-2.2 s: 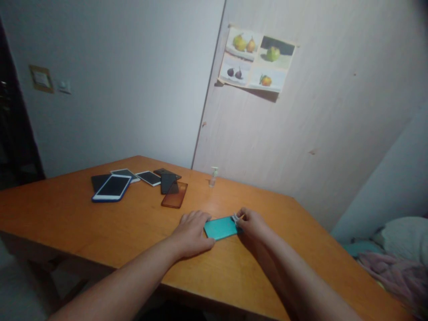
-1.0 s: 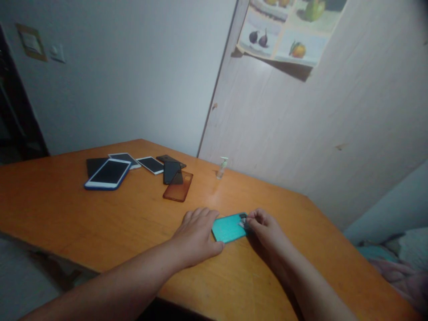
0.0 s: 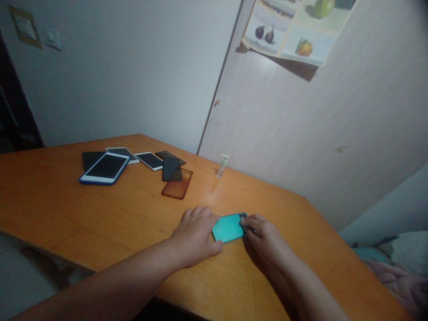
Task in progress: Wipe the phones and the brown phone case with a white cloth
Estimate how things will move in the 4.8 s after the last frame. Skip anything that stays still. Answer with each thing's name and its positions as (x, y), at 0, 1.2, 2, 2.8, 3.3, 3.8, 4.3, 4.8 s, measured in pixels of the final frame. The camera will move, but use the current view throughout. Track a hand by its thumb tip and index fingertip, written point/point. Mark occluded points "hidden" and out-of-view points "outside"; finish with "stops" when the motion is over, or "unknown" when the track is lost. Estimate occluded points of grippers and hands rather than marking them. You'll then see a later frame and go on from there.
small white cloth: (244, 222) (238, 223) (238, 226) (253, 225) (254, 235) (218, 253) (236, 227) (241, 225)
right hand: (244, 226)/(238, 229) (241, 224)/(235, 223) (239, 229)/(235, 229) (253, 227)/(254, 229) (256, 232)/(258, 239) (223, 249)/(225, 257) (238, 231)/(234, 234) (242, 225)/(239, 228)

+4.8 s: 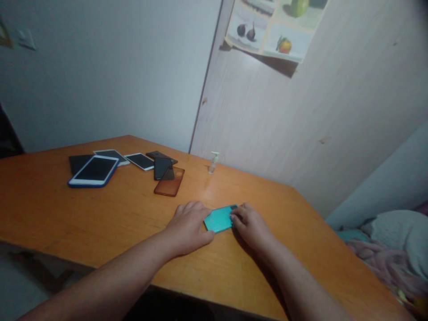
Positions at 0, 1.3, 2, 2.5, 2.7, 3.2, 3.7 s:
teal smartphone: (221, 219) (220, 220) (219, 220) (220, 221) (222, 218) (220, 220) (228, 250)
small white cloth: (233, 218) (227, 207) (226, 210) (233, 206) (237, 202) (242, 217) (256, 245)
left hand: (211, 233)/(215, 218) (211, 233)/(214, 216) (210, 231)/(210, 214) (208, 233)/(205, 217) (206, 232)/(207, 213) (203, 217)/(202, 202) (209, 240)/(209, 233)
right hand: (233, 217)/(230, 220) (229, 214)/(224, 206) (228, 217)/(223, 208) (232, 206)/(229, 210) (236, 201)/(231, 205) (239, 217)/(238, 220) (259, 252)/(249, 238)

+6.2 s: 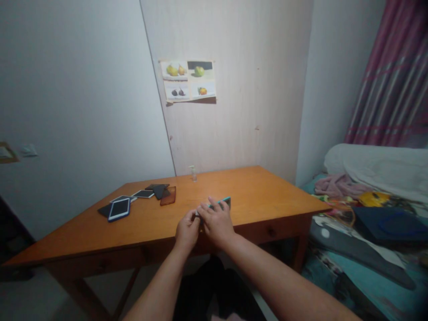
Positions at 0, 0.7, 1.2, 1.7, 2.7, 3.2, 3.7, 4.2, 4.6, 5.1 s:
teal smartphone: hidden (211, 209) (205, 211) (202, 208) (209, 236) (208, 227) (205, 228) (203, 229) (213, 226) (214, 223)
small white cloth: (199, 213) (224, 207) (224, 207) (220, 213) (232, 227) (238, 214) (226, 210) (216, 216) (226, 213) (226, 210)
right hand: (205, 220)/(198, 209) (229, 202)/(225, 202) (224, 197)/(221, 200) (221, 198)/(220, 204) (224, 214)/(212, 210) (232, 197)/(229, 203) (226, 198)/(226, 196) (217, 221)/(215, 215) (227, 216)/(225, 210) (228, 212)/(227, 210)

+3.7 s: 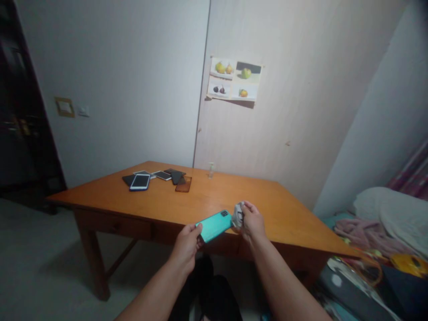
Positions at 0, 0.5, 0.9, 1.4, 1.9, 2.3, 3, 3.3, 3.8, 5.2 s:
teal smartphone: (214, 226) (213, 226) (222, 227) (224, 224) (224, 224) (223, 224) (220, 226) (226, 218) (221, 224) (226, 222)
small white cloth: (238, 216) (226, 218) (237, 219) (237, 216) (237, 216) (233, 214) (223, 218) (213, 226) (227, 218) (239, 221)
left hand: (204, 223)/(202, 227) (211, 226)/(206, 229) (222, 234)/(213, 232) (224, 238)/(215, 226) (223, 237)/(215, 227) (223, 237)/(215, 228) (221, 237)/(212, 217) (219, 236)/(211, 216) (222, 236)/(213, 221) (218, 236)/(215, 226)
right hand: (242, 204)/(241, 202) (227, 223)/(225, 217) (237, 222)/(235, 216) (239, 218)/(237, 216) (234, 218)/(233, 214) (230, 219)/(229, 213) (222, 221)/(220, 215) (219, 226)/(215, 218) (227, 223)/(227, 216) (240, 223)/(238, 222)

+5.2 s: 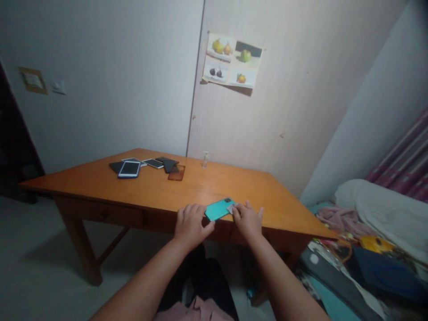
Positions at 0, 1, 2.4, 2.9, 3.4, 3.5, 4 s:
small white cloth: (231, 209) (232, 203) (231, 204) (223, 210) (210, 211) (216, 207) (226, 199)
right hand: (233, 210)/(231, 210) (231, 205)/(229, 207) (226, 210)/(225, 204) (219, 219)/(218, 208) (214, 215)/(210, 209) (217, 212)/(214, 206) (221, 204)/(218, 200)

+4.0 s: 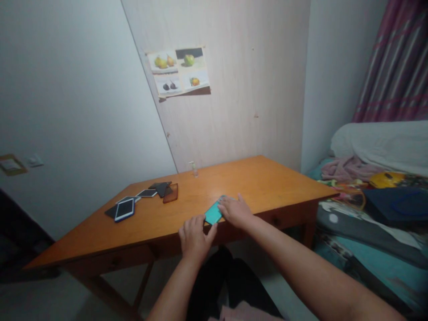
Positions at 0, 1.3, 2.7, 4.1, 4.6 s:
left hand: (213, 225)/(207, 221) (212, 226)/(199, 214) (215, 226)/(208, 219) (206, 211)/(210, 212) (210, 213)/(211, 212)
right hand: (217, 208)/(216, 205) (209, 208)/(208, 208) (226, 215)/(222, 206) (221, 212)/(217, 199) (221, 209)/(217, 198)

